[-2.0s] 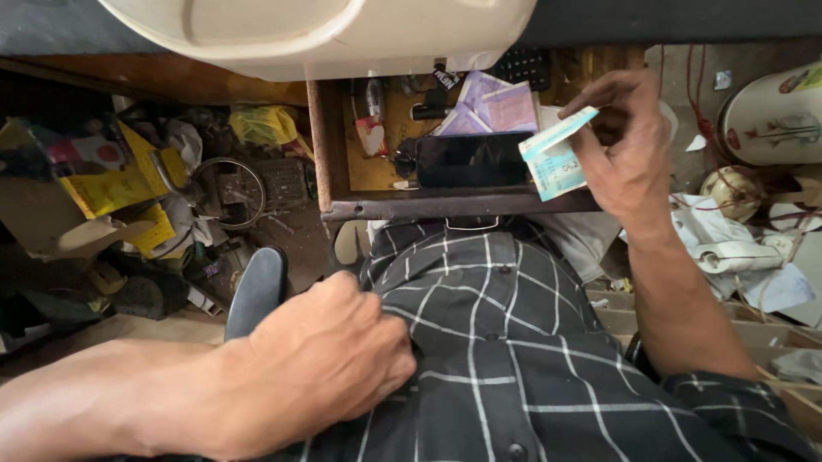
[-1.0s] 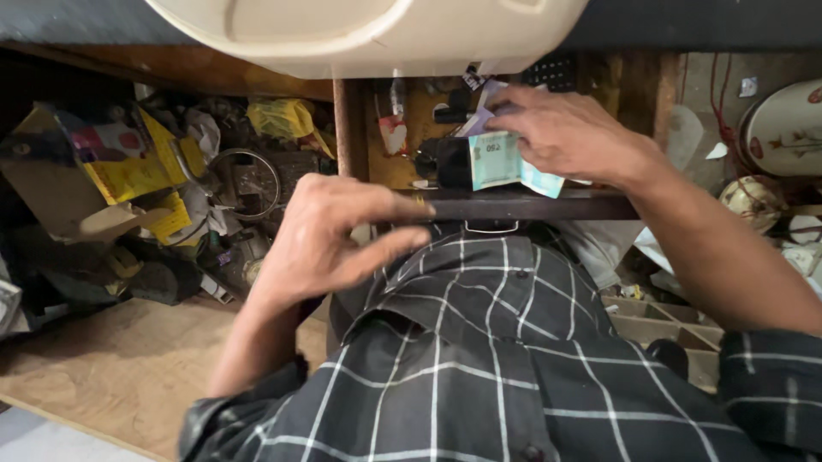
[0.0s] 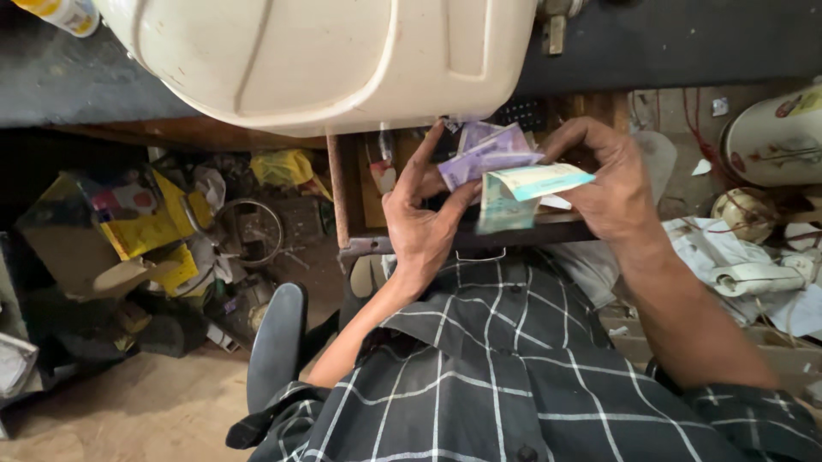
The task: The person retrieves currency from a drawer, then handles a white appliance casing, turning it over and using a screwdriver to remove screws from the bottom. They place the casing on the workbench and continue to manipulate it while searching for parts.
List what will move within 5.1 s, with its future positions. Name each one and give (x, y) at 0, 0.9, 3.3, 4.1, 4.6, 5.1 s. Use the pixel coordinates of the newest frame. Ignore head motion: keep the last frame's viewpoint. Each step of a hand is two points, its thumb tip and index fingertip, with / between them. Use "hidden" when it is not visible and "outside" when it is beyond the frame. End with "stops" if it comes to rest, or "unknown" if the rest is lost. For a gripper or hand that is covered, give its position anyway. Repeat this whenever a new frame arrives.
teal banknote: (525, 191) (538, 236) hidden hidden hidden hidden
bunch of purple banknotes: (488, 154) (489, 159) (492, 123) stops
black smartphone with blue edge: (471, 193) (471, 193) (492, 190) (496, 208) (463, 206) (446, 200)
folded grey-beige banknotes: hidden hidden hidden (524, 179) (518, 168) (532, 124)
left hand: (476, 186)/(436, 123) (460, 173)/(441, 125) (489, 231)/(479, 183) (498, 259)/(474, 225) (452, 225)/(436, 215) (433, 206)/(416, 193)
right hand: (539, 186)/(551, 163) (539, 221)/(535, 204) unknown

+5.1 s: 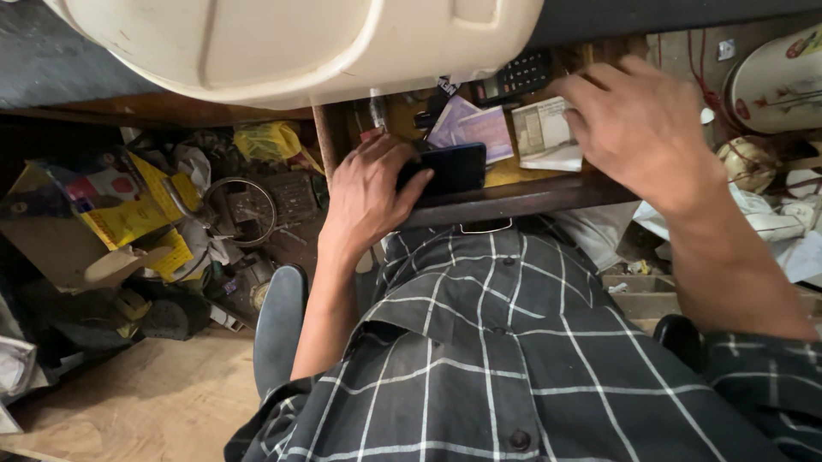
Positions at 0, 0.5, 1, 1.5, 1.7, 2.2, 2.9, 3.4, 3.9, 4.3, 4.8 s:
black smartphone with blue edge: (444, 169) (440, 156) (433, 103) stops
wooden drawer: (480, 144) (480, 145) (464, 106) (499, 104) stops
white water heater casing: (306, 41) (306, 41) (306, 41) (306, 41) outside outside outside outside outside outside outside
left hand: (429, 173)/(410, 159) (432, 230)/(415, 167) (418, 149)/(366, 115) (332, 160)/(175, 152) (186, 109)/(39, 65) (136, 56)/outside outside outside outside outside outside
right hand: (575, 116)/(572, 95) (556, 226)/(552, 164) (528, 148)/(544, 79) (586, 84)/(603, 54) (608, 8)/outside outside (462, 97)/outside (459, 88)/outside (461, 90)/outside (517, 70)/outside (580, 68)/(600, 0)

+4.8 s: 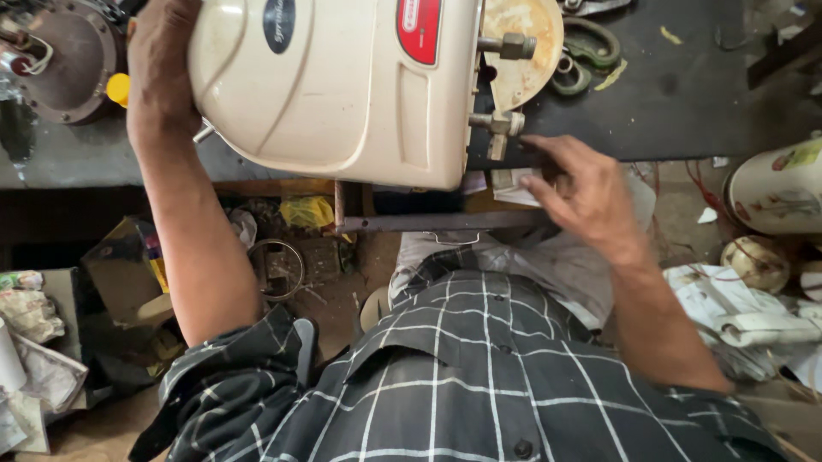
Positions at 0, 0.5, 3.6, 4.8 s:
white water heater casing: (334, 77) (334, 75) (335, 76) (347, 33)
left hand: outside (164, 30)/outside (290, 2)/outside (283, 75)/(237, 2)
right hand: (524, 183)/(535, 142) (536, 217)/(539, 192) (520, 158)/(490, 137) (492, 254)/(472, 195)

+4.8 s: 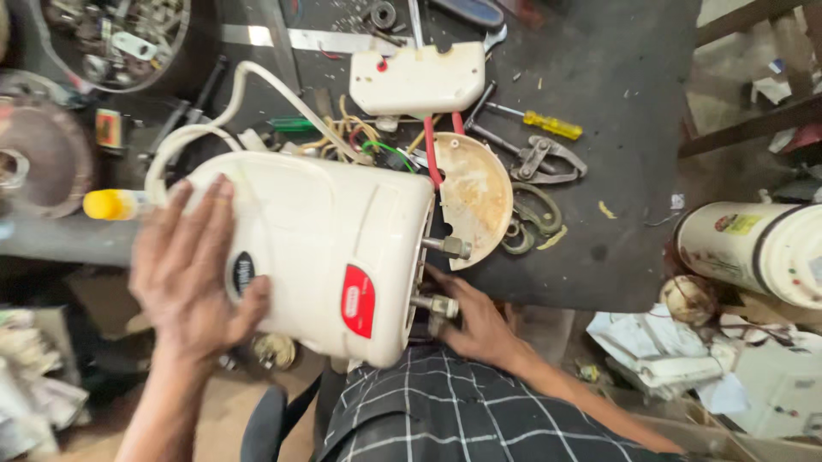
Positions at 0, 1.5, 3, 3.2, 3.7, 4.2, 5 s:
white water heater casing: (315, 254) (383, 244) (353, 253) (347, 252) (307, 177) (337, 224) (337, 281)
left hand: (266, 259)/(228, 182) (257, 189)/(287, 192) (227, 250)/(267, 231) (220, 244)/(267, 226) (165, 187)/(218, 160) (203, 237)/(241, 212) (247, 331)/(227, 268)
right hand: (442, 322)/(431, 268) (467, 160)/(453, 192) (446, 307)/(440, 169) (448, 304)/(434, 164) (440, 242)/(401, 92) (467, 282)/(434, 248) (488, 305)/(443, 294)

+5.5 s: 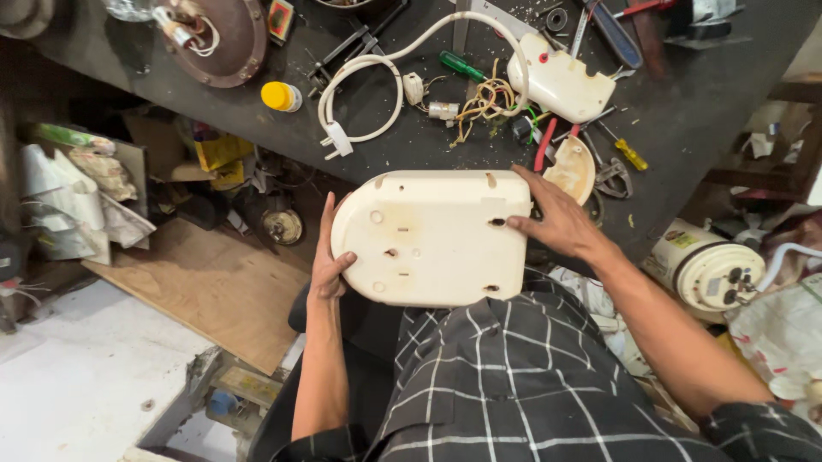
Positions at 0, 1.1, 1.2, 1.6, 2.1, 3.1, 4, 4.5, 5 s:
white water heater casing: (433, 237) (422, 239) (423, 232) (439, 217) (439, 220) (444, 220) (445, 213) (444, 219) (439, 218)
left hand: (358, 258)/(334, 194) (350, 254)/(333, 201) (349, 253)/(334, 200) (372, 258)/(341, 200) (380, 258)/(347, 205) (410, 246)/(370, 161) (433, 227)/(416, 134) (470, 228)/(457, 126) (484, 219)/(461, 121)
right hand: (507, 222)/(517, 165) (503, 232)/(512, 158) (505, 224)/(511, 146) (516, 209)/(507, 127) (523, 216)/(513, 132) (527, 223)/(516, 137) (530, 204)/(509, 126) (520, 210)/(514, 131) (524, 194)/(506, 127)

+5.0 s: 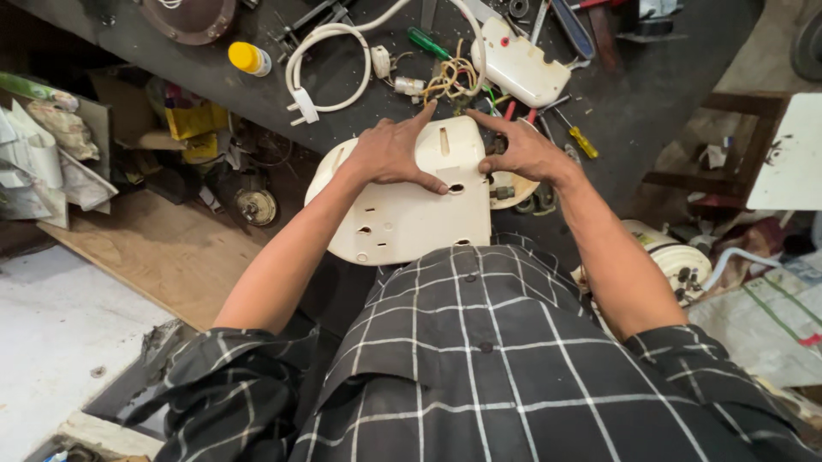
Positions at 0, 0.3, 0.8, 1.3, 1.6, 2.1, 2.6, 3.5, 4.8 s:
stained half-round plastic cover: (515, 180) (515, 180) (515, 180) (515, 180) (515, 180) (515, 180) (519, 164) (598, 161) hidden
left hand: (442, 197)/(426, 101) (447, 188)/(432, 95) (456, 189)/(438, 99) (449, 193)/(431, 100) (449, 192)/(429, 99) (451, 192)/(430, 99) (431, 189)/(418, 100) (424, 186)/(409, 102) (444, 184)/(422, 94)
right hand: (480, 174)/(469, 111) (483, 168)/(472, 108) (497, 162)/(493, 112) (625, 104)/(627, 92) (573, 96)/(585, 85) (587, 96)/(592, 93) (531, 152)/(539, 141) (608, 139)/(618, 129) unknown

